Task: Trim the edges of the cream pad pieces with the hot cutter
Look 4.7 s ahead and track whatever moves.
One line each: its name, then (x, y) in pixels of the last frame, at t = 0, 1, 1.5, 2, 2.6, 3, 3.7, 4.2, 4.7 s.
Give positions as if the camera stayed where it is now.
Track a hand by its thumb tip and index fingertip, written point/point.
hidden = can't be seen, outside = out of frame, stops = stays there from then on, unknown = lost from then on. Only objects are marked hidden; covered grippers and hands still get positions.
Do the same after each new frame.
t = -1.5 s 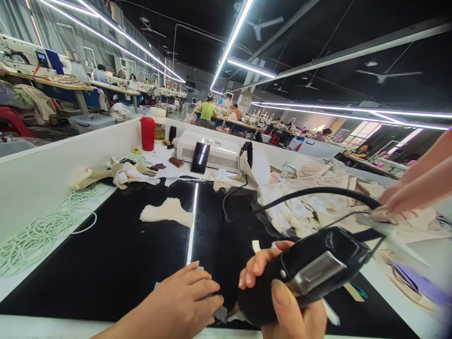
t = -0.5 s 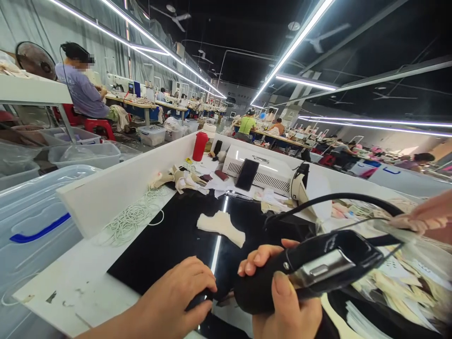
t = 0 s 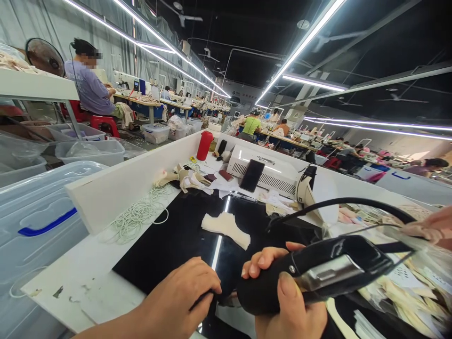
black electric hot cutter: (313, 275) hidden hidden hidden (353, 286) (353, 293) (371, 297) (389, 308) (369, 302)
thin translucent pad piece: (232, 315) (245, 322) (246, 322) (245, 317) (243, 319) (238, 321) (243, 314) (233, 296) (234, 303)
left hand: (205, 296)/(221, 300) (216, 304)/(236, 326) outside/(259, 314) outside/(258, 306) outside/(255, 305) outside/(256, 303) outside/(241, 317) (216, 258)/(231, 269) outside/(248, 310)

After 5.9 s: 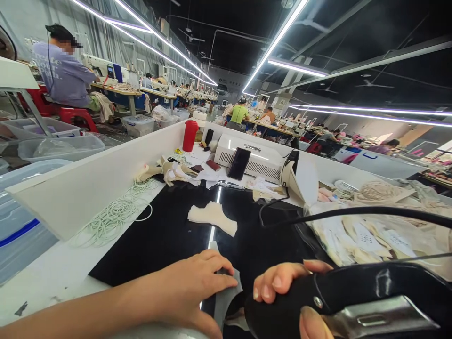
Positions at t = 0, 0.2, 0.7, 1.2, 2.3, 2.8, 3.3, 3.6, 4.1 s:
black electric hot cutter: hidden hidden (388, 281) (367, 291) (368, 294) (357, 303) (386, 306) (401, 308) (390, 302)
thin translucent pad piece: (225, 294) (230, 292) (243, 292) (237, 293) (237, 293) (234, 295) (237, 296) (242, 299) (239, 300)
left hand: outside/(243, 289) (224, 337)/(240, 289) (231, 308)/(235, 318) (227, 306)/(239, 309) (219, 330)/(243, 309) (225, 331)/(242, 309) (228, 332)/(239, 314) outside/(253, 318) outside/(253, 321)

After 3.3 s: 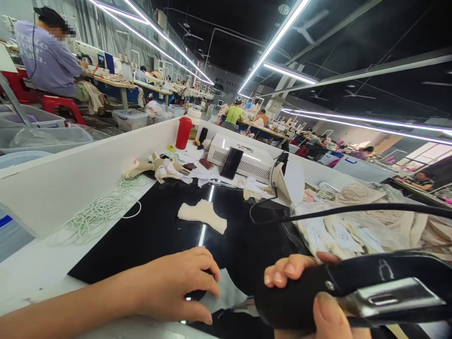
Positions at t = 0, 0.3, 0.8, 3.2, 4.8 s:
black electric hot cutter: (355, 295) (367, 296) (359, 292) (387, 248) (387, 248)
thin translucent pad piece: (223, 292) (228, 295) (225, 295) (211, 235) (192, 211)
left hand: (213, 327)/(224, 309) outside/(237, 313) outside/(238, 315) (208, 240)/(211, 231) unknown

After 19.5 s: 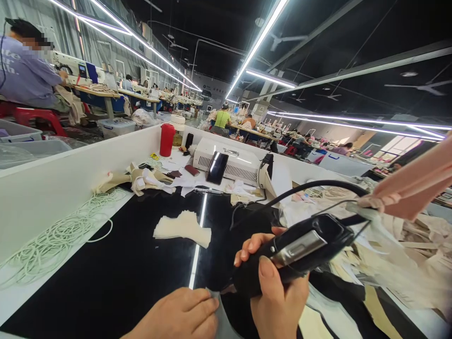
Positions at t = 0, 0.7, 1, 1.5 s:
black electric hot cutter: (293, 253) (292, 254) (294, 254) (283, 250)
right hand: (261, 253)/(273, 235) (262, 250)/(273, 236) (262, 248)/(272, 233) (256, 245)/(265, 231)

